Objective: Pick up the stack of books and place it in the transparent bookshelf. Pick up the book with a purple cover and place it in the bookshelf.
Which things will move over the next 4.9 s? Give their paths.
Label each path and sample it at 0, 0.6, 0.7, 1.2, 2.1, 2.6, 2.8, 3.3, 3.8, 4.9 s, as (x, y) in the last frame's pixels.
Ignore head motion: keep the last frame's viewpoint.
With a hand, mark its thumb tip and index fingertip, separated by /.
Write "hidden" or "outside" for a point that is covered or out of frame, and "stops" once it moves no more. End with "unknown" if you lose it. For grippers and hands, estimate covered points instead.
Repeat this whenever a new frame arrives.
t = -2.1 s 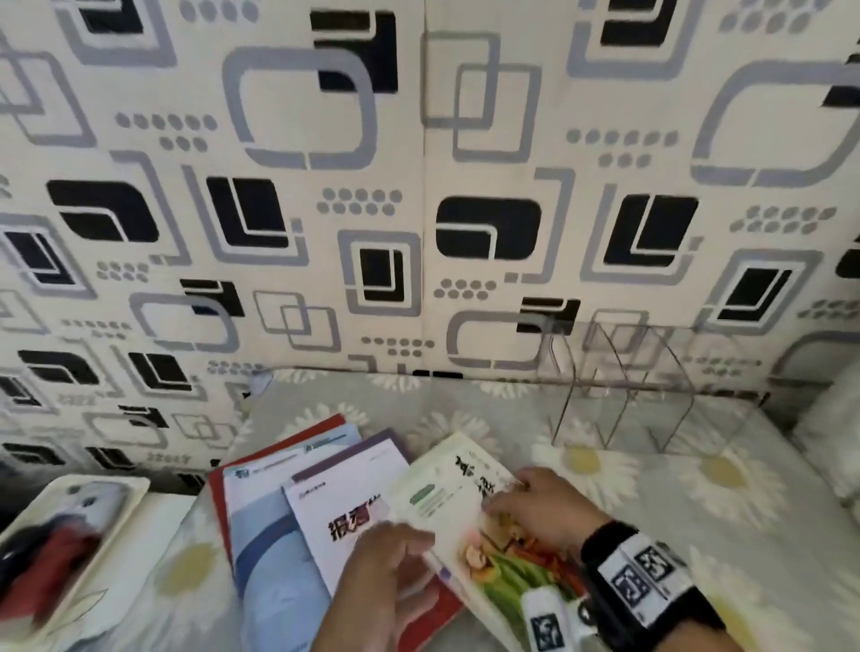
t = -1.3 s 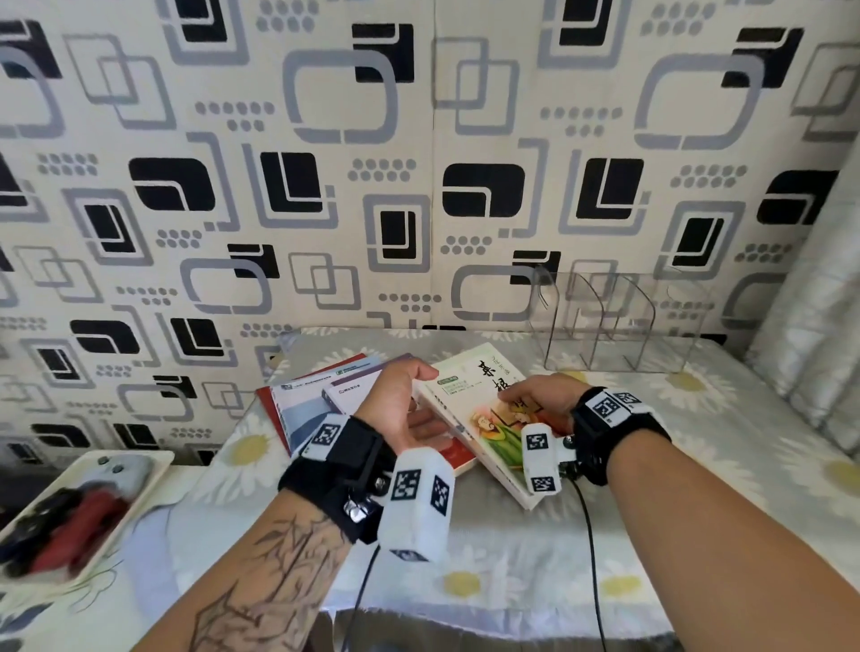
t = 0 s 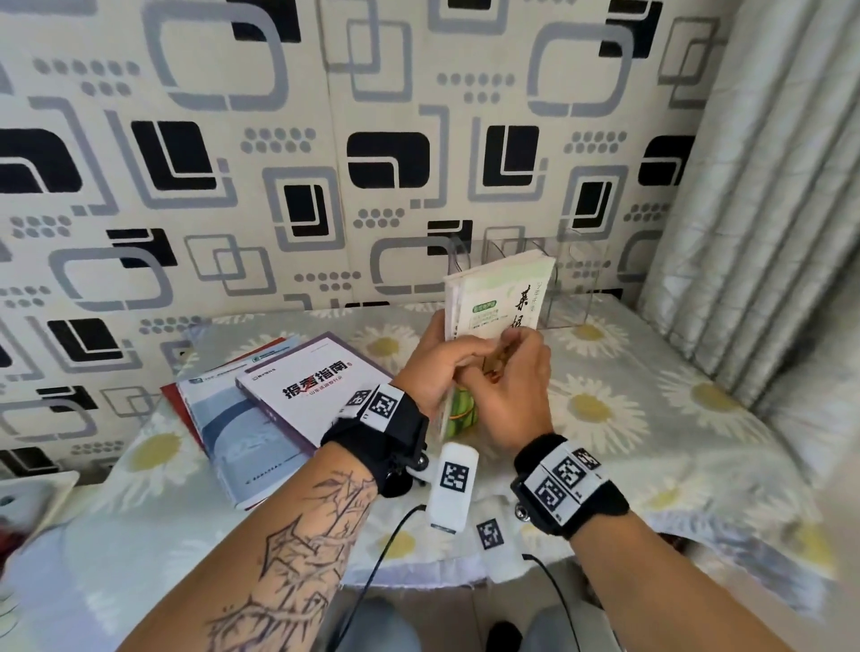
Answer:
stack of illustrated paperback books: (490, 333) (560, 347) (589, 333) (589, 271) (543, 261) stops
purple book with white and red front: (316, 390) (316, 390) (316, 390) (316, 390) (316, 390) (316, 390) (316, 390) (334, 398) (345, 378) (515, 330)
left hand: (492, 350)/(482, 315) (478, 341)/(484, 357) (469, 354)/(475, 364) (465, 367)/(469, 367) (472, 368)/(473, 369) (479, 377)/(481, 380) (396, 352)/(404, 353) (278, 364)/(275, 370) (331, 369)/(320, 367) (436, 391)/(446, 370)
right hand: (464, 370)/(496, 339) (551, 354)/(558, 345) (580, 345)/(584, 347) (589, 275)/(599, 267) (547, 301)/(562, 272) (527, 310)/(545, 300) (457, 329)/(457, 334) (369, 380)/(379, 384) (378, 379)/(391, 369) (516, 340)/(516, 341)

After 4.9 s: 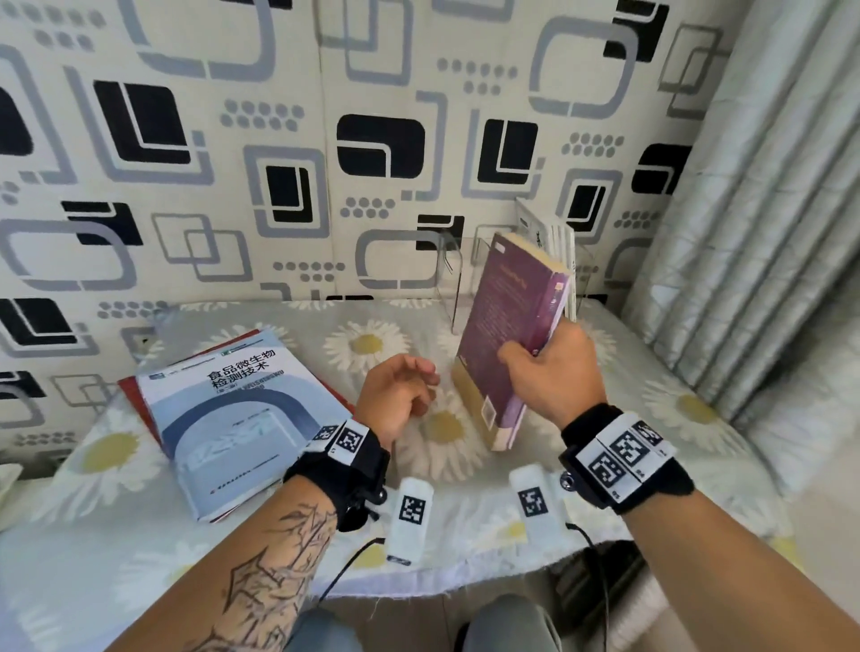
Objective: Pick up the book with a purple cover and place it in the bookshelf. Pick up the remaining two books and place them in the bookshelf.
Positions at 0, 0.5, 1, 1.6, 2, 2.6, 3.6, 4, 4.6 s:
purple book with white and red front: (508, 336) (545, 272) (508, 262) (500, 256) (509, 272) stops
blue textbook and red book: (239, 419) (239, 419) (239, 419) (239, 419) (239, 419) (239, 417) (406, 305) (408, 320) (435, 328)
left hand: (423, 396)/(434, 374) (407, 395)/(410, 378) (407, 395)/(410, 378) (414, 396)/(417, 380) (288, 353)/(294, 341) (196, 385)/(182, 402) (377, 304)/(371, 293) (375, 318)/(379, 318) (390, 321)/(425, 322)
right hand: (509, 346)/(509, 347) (554, 284)/(556, 289) (511, 270)/(518, 262) (486, 308)/(531, 262) (365, 363)/(372, 369) (304, 413)/(318, 415) (437, 356)/(455, 312) (444, 348)/(482, 317) (404, 351)/(415, 329)

